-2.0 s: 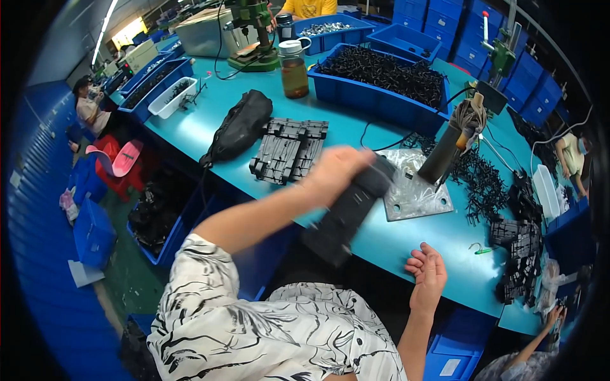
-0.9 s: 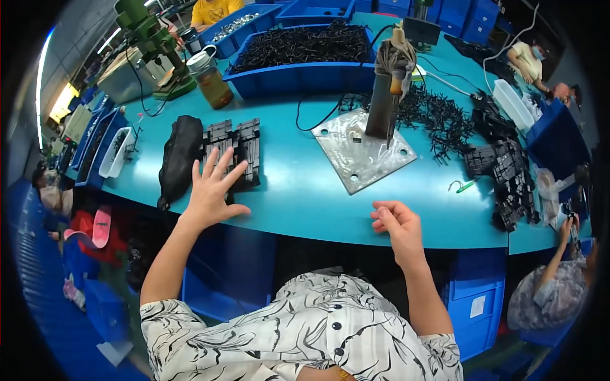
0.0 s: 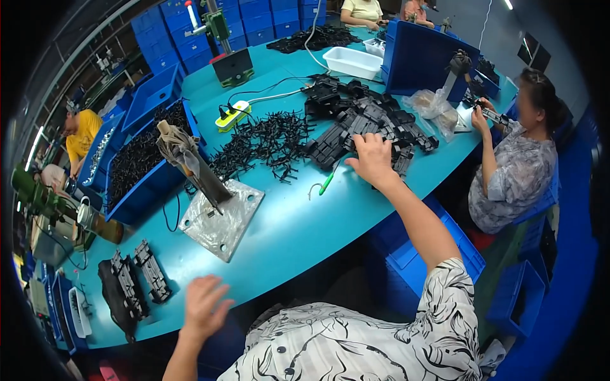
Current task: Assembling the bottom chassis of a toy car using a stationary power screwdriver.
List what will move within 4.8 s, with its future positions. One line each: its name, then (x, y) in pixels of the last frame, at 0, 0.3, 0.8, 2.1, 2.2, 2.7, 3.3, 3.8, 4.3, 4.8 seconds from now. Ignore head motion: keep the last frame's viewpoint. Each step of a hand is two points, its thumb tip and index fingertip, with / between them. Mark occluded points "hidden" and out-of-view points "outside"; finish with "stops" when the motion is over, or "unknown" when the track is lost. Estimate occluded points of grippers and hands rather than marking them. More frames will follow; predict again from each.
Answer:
black toy car chassis: (389, 152) (382, 108) (314, 223) (280, 252) (279, 253) (279, 253) (281, 249) (286, 240) stops
small black plastic axle piece: hidden hidden hidden (286, 193) (281, 193) (290, 173) (279, 232) (281, 253) (289, 262) (292, 266)
left hand: (221, 305)/(216, 290) (281, 301)/(282, 290) (284, 247)/(288, 233) (269, 267)/(275, 264) (268, 267)/(274, 264) (268, 268)/(275, 264) (272, 266)/(277, 262) (283, 263)/(285, 260) (283, 262)/(286, 258) (285, 262)/(284, 262)
right hand: (354, 156)/(360, 140) (397, 118)/(398, 107) (339, 175)/(331, 177) (311, 191)/(302, 185) (306, 192)/(288, 186) (300, 173)/(292, 171) (294, 244)/(291, 237) (302, 250)/(288, 245) (303, 266)/(292, 260) (303, 275)/(293, 270)

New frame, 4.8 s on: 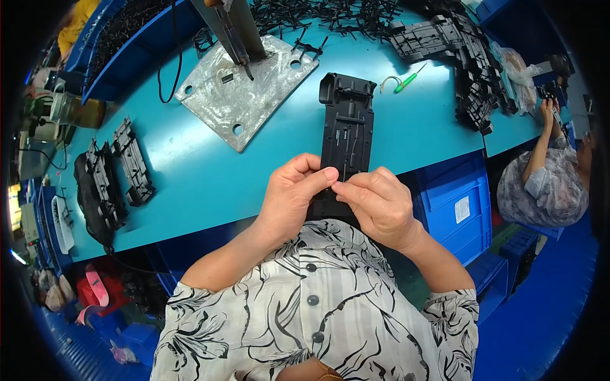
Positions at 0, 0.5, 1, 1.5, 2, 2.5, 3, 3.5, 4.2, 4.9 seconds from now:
black toy car chassis: (345, 143) (356, 129) (355, 132) (383, 130) (357, 140) (320, 122) (296, 85) (287, 79) (282, 77) (284, 76)
small black plastic axle piece: (340, 179) (354, 174) (351, 177) hidden hidden hidden hidden hidden hidden hidden
left hand: (332, 170)/(330, 170) (342, 171)/(341, 166) (337, 177)/(337, 170) (341, 173)/(346, 156) (300, 161)/(296, 137) (267, 131)/(282, 136) (245, 92)/(262, 101) (237, 84)/(255, 91) unknown
right hand: (349, 195)/(343, 187) (370, 178)/(370, 178) (362, 180)/(367, 174) (352, 177)/(358, 164) (357, 162)/(347, 145) (322, 132)/(315, 114) (297, 93)/(293, 82) (287, 84)/(283, 73) (283, 80)/(280, 72) (282, 77)/(279, 72)

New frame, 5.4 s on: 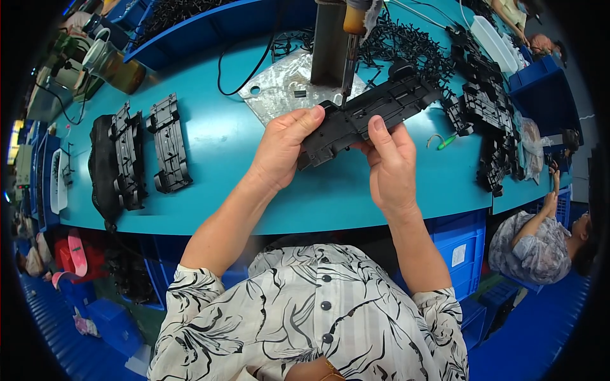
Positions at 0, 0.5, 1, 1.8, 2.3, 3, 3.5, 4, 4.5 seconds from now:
black toy car chassis: (366, 114) (358, 115) (356, 113) (357, 112) (355, 112) (357, 109) (354, 101) stops
right hand: (379, 118)/(366, 110) (383, 117)/(353, 119) (380, 113)/(350, 116) (378, 112)/(350, 117) (376, 111)/(348, 116) (374, 111)/(351, 125) (369, 103)/(348, 116) stops

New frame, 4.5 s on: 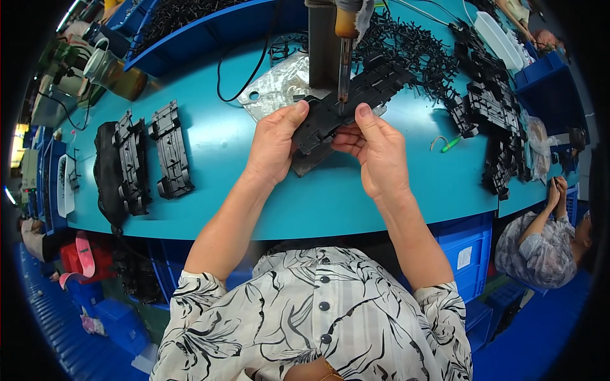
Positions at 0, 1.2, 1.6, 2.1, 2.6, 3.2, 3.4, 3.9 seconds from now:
black toy car chassis: (350, 107) (347, 107) (348, 107) (348, 107) (412, 169) (360, 232) (358, 239) (353, 242)
left hand: (302, 102)/(316, 111) (300, 102)/(315, 111) (300, 100)/(316, 109) (301, 103)/(316, 112) (328, 152)/(335, 153) (352, 199)/(356, 189) (349, 210)/(351, 200) (345, 208)/(345, 206)

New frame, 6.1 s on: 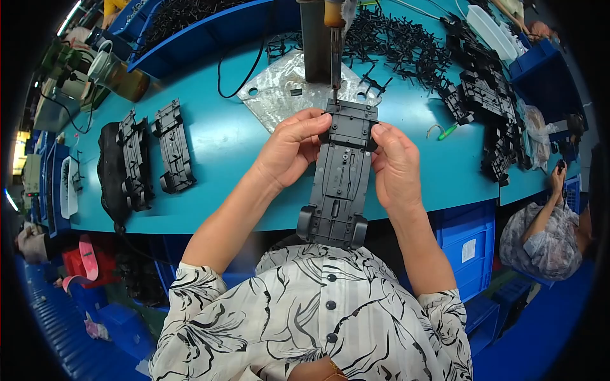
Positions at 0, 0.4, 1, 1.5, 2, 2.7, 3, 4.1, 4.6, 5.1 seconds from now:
black toy car chassis: (341, 173) (337, 170) (337, 170) (334, 172) (331, 171) (334, 171) (328, 169) (316, 170) stops
left hand: (324, 114)/(331, 117) (323, 110)/(328, 114) (321, 109)/(330, 111) (319, 108)/(329, 112) (316, 108)/(333, 113) (318, 107)/(333, 112) (308, 110)/(317, 116) (295, 112)/(303, 116) stops
right hand: (378, 128)/(366, 124) (378, 124)/(367, 122) (380, 123)/(368, 122) (379, 120)/(368, 121) (379, 114)/(368, 116) (381, 115)/(370, 118) (367, 119)/(352, 120) (356, 114)/(342, 119) (355, 111)/(342, 120) (357, 109)/(345, 120)

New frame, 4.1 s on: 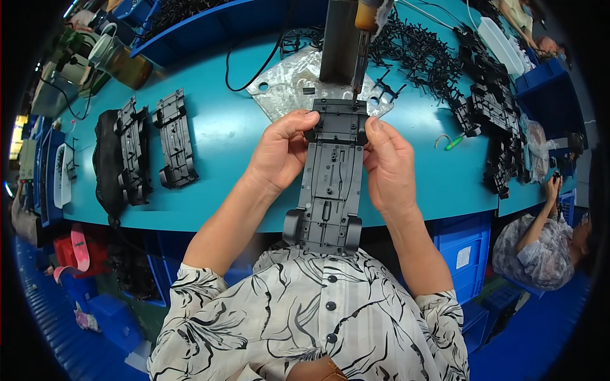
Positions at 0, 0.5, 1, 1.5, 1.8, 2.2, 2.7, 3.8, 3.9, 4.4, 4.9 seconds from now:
black toy car chassis: (332, 175) (331, 176) (333, 176) (332, 175) (334, 176) (333, 176) (333, 176) (258, 177) (191, 138) (169, 135) (168, 136)
black toy car chassis: (464, 115) (464, 115) (464, 115) (464, 115) (464, 115) (464, 115) (464, 115) (464, 115) (464, 115) (471, 113) (498, 118)
left hand: (310, 112)/(317, 116) (312, 112)/(320, 116) (312, 112)/(321, 116) (313, 113)/(323, 118) (314, 114)/(323, 118) (314, 114)/(323, 118) (314, 114)/(323, 117) (263, 112)/(267, 118) (179, 83)/(185, 94) (151, 96)/(141, 98) (267, 156)/(269, 148)
right hand: (373, 120)/(357, 123) (373, 116)/(357, 124) (375, 115)/(361, 124) (376, 112)/(359, 123) (377, 115)/(360, 125) (377, 115)/(359, 124) (375, 114)/(358, 124) (350, 156)/(339, 146) (366, 148)/(355, 137) (484, 116)/(490, 105) (530, 125)/(532, 112)

